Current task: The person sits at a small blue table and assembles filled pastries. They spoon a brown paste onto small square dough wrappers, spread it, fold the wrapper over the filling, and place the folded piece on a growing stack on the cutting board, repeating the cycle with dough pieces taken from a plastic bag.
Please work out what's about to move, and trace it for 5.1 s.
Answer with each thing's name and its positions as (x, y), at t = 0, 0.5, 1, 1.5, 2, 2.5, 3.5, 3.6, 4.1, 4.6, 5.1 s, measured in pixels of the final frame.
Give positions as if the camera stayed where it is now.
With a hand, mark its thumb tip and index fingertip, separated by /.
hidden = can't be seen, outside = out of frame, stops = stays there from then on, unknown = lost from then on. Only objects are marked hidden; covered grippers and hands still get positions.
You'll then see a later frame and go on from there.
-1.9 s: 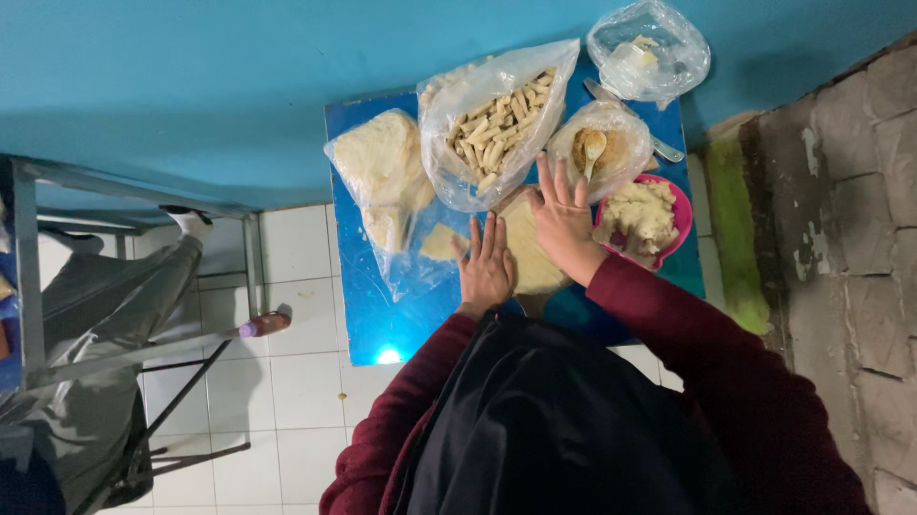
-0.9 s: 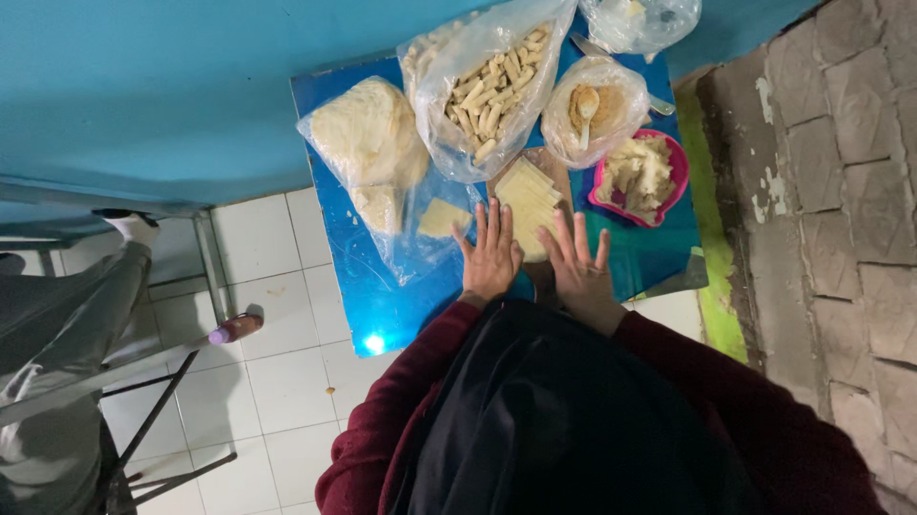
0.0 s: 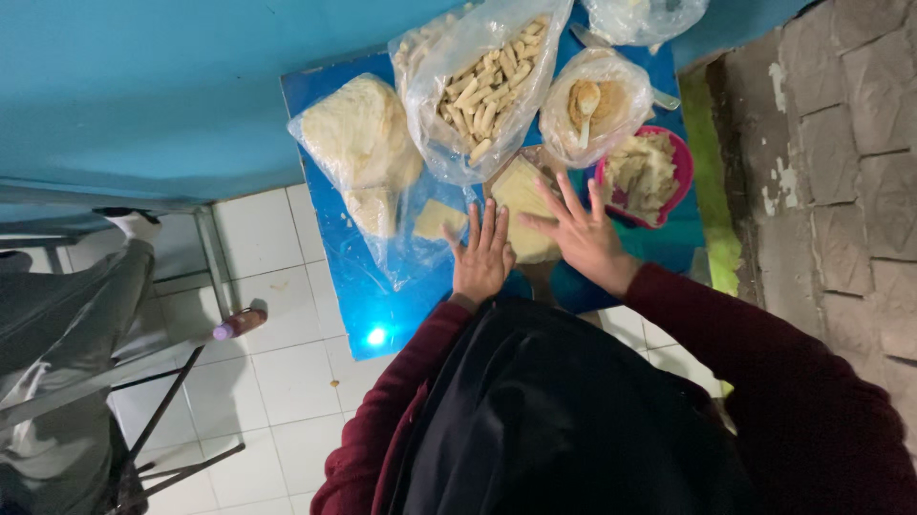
small white plastic spoon: (587, 107) (587, 107) (587, 107) (587, 107) (587, 107) (587, 107) (587, 107) (587, 107) (590, 105) (616, 89) (596, 99)
left hand: (508, 248)/(502, 210) (508, 242)/(503, 204) (507, 242)/(503, 204) (508, 242)/(503, 205) (508, 244)/(502, 207) (508, 245)/(502, 208) (507, 245)/(501, 208) (507, 246)/(501, 209) (508, 241)/(504, 204) (514, 240)/(503, 209) (513, 243)/(507, 245)
right hand: (556, 226)/(518, 210) (564, 236)/(524, 216) (565, 188)/(538, 151) (552, 175)/(529, 144) (565, 255)/(541, 229) (567, 243)/(544, 219) (601, 155)/(600, 152) (593, 140)/(598, 137) (581, 134)/(598, 119) (616, 78)/(620, 70) (613, 92)/(604, 83)

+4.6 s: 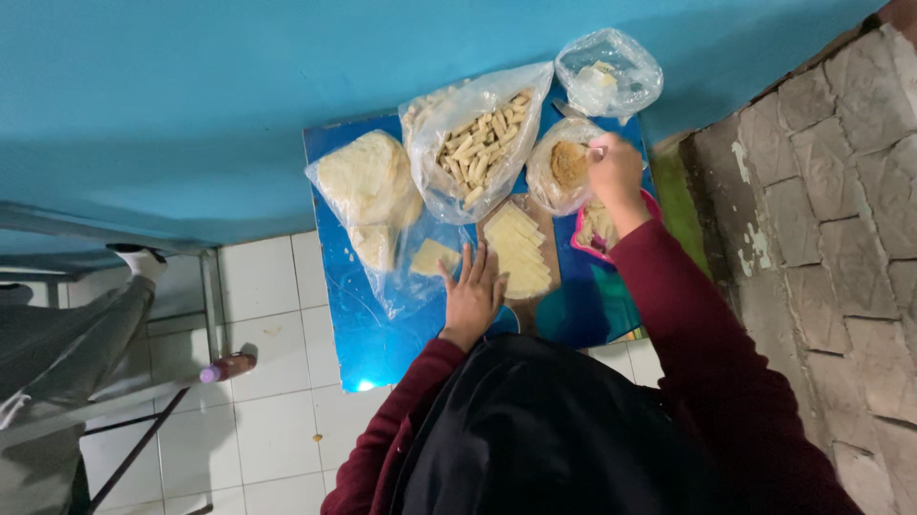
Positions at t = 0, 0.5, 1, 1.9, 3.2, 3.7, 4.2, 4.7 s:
small white plastic spoon: (590, 153) (575, 158) (591, 157) (582, 171) (538, 274) (532, 273) (529, 276) (576, 207)
left hand: (500, 280)/(491, 251) (499, 280)/(493, 282) (497, 280)/(493, 283) (500, 288)/(498, 283) (503, 290)/(496, 284) (499, 289)/(494, 283) (502, 283)/(499, 279) (508, 286)/(501, 260)
right hand: (587, 140)/(591, 134) (585, 151)/(577, 144) (602, 147)/(602, 142) (597, 157)/(594, 156) (559, 276)/(553, 273) (561, 284)/(550, 277) (562, 287)/(545, 280) (608, 230)/(604, 223)

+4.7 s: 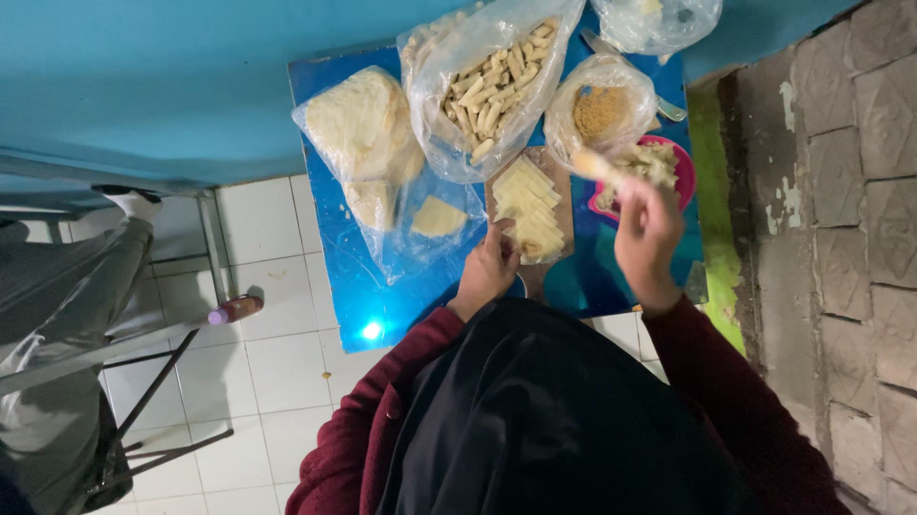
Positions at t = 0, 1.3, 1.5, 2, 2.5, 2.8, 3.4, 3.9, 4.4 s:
small white plastic spoon: (599, 167) (595, 140) stops
left hand: (517, 252)/(510, 223) (523, 255)/(514, 215) (517, 256)/(520, 236) (519, 257)/(525, 250) (524, 252)/(521, 247) (522, 248)/(518, 242) stops
right hand: (633, 195)/(629, 186) (535, 259)/(549, 245) (537, 256)/(544, 241) (537, 265)/(533, 253) (534, 259)/(538, 252) (537, 247)/(546, 241) (537, 256)/(535, 247) (538, 243)/(537, 238) (538, 250)/(532, 239)

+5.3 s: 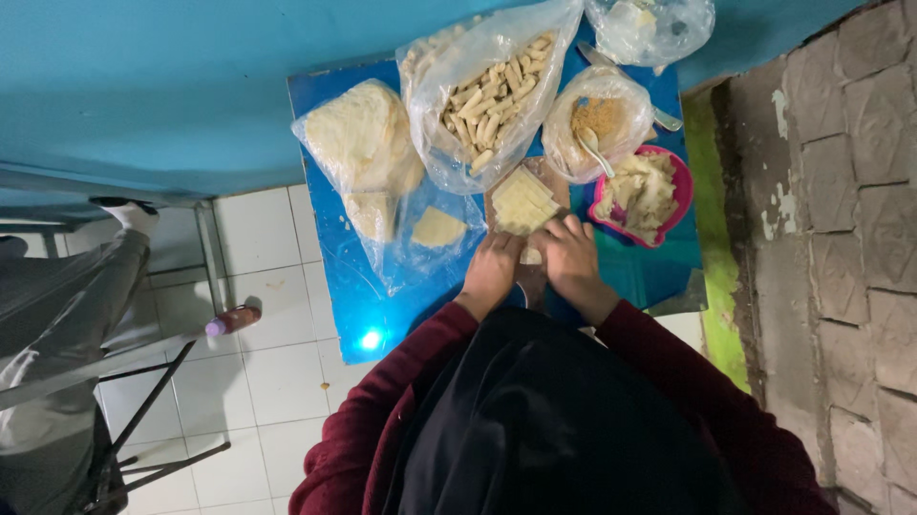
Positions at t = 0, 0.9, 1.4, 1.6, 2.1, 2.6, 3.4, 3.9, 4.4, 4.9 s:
small white plastic spoon: (595, 149) (595, 149) (595, 149) (595, 149) (595, 149) (596, 148) (604, 126) (609, 129) (616, 130) (578, 215)
pale dough wrapper: (530, 249) (521, 242) (525, 223) (531, 240) (479, 186) hidden hidden hidden hidden hidden
left hand: (515, 255)/(522, 241) (514, 250)/(503, 236) (518, 247)/(509, 224) (530, 258)/(543, 247) (496, 205)/(489, 169) (483, 261)/(479, 259) (471, 257)/(471, 264) (473, 256)/(471, 259) (478, 258)/(473, 265) (502, 261)/(498, 254)
right hand: (537, 246)/(533, 241) (536, 252)/(528, 231) (544, 223)/(547, 201) (546, 242)/(544, 229) (568, 239)/(572, 221) (597, 161)/(613, 152) (631, 116)/(625, 115) (637, 123)/(631, 118) (643, 126)/(641, 128) (612, 211)/(607, 212)

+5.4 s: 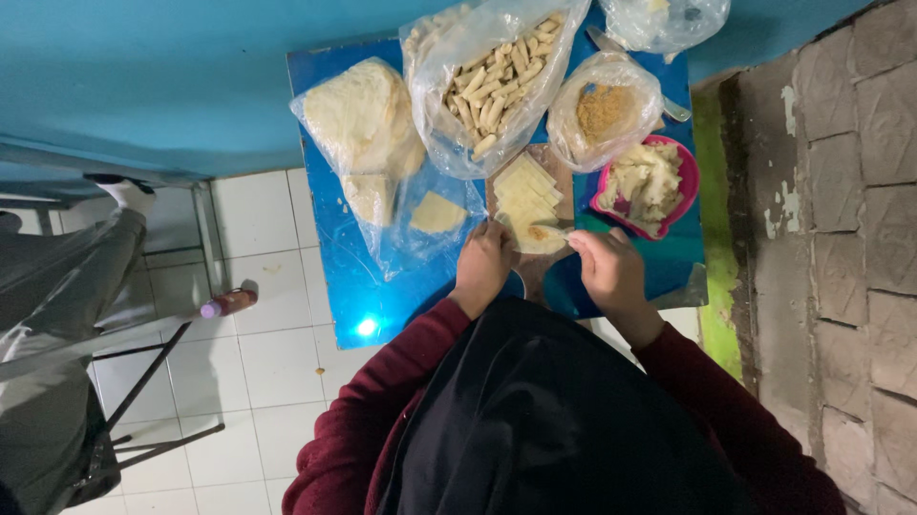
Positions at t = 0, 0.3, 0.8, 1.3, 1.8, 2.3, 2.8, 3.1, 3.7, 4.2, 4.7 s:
small white plastic spoon: (553, 232) (548, 230) (543, 228) (549, 232) (598, 169) (598, 121) stops
left hand: (510, 244)/(505, 237) (508, 244)/(502, 236) (512, 244)/(506, 238) (511, 238)/(509, 234) (512, 237)/(513, 226) (516, 243)/(517, 223) (523, 239)/(526, 225) (524, 241)/(528, 224) (522, 242)/(523, 225) (519, 249)/(526, 237) (524, 259)/(523, 237)
right hand: (580, 243)/(573, 235) (578, 249)/(566, 241) (576, 253)/(559, 240) (581, 254)/(566, 245) (628, 198)/(622, 182) (581, 200)/(581, 185) (553, 245)/(559, 240) (548, 246)/(555, 239) (549, 237)/(546, 230) (540, 245)/(541, 235) (542, 244)/(543, 241)

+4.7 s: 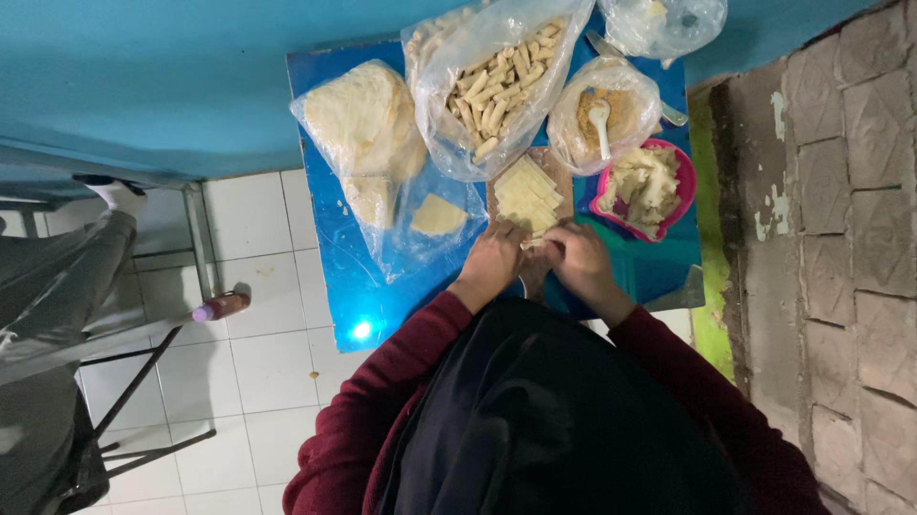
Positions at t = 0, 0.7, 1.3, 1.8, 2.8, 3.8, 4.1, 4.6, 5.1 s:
small white plastic spoon: (600, 124) (600, 124) (600, 124) (600, 124) (600, 124) (600, 124) (600, 124) (600, 122) (614, 103)
pale dough wrapper: (533, 243) (534, 239) (535, 239) (531, 239) (528, 227) (532, 219) (470, 148) hidden hidden
left hand: (526, 261)/(525, 239) (527, 243)/(527, 233) (528, 245)/(522, 229) (523, 245)/(528, 223) (517, 239)/(523, 220) (526, 229)/(526, 209) (490, 155)/(452, 117) (506, 249)/(501, 232) (482, 254)/(478, 238)
right hand: (544, 246)/(546, 242) (548, 237)/(538, 235) (543, 235)/(539, 230) (540, 241)/(534, 233) (537, 233)/(533, 221) (540, 223)/(539, 211) (548, 222)/(547, 208) (588, 155)/(608, 143) (621, 117)/(624, 116)

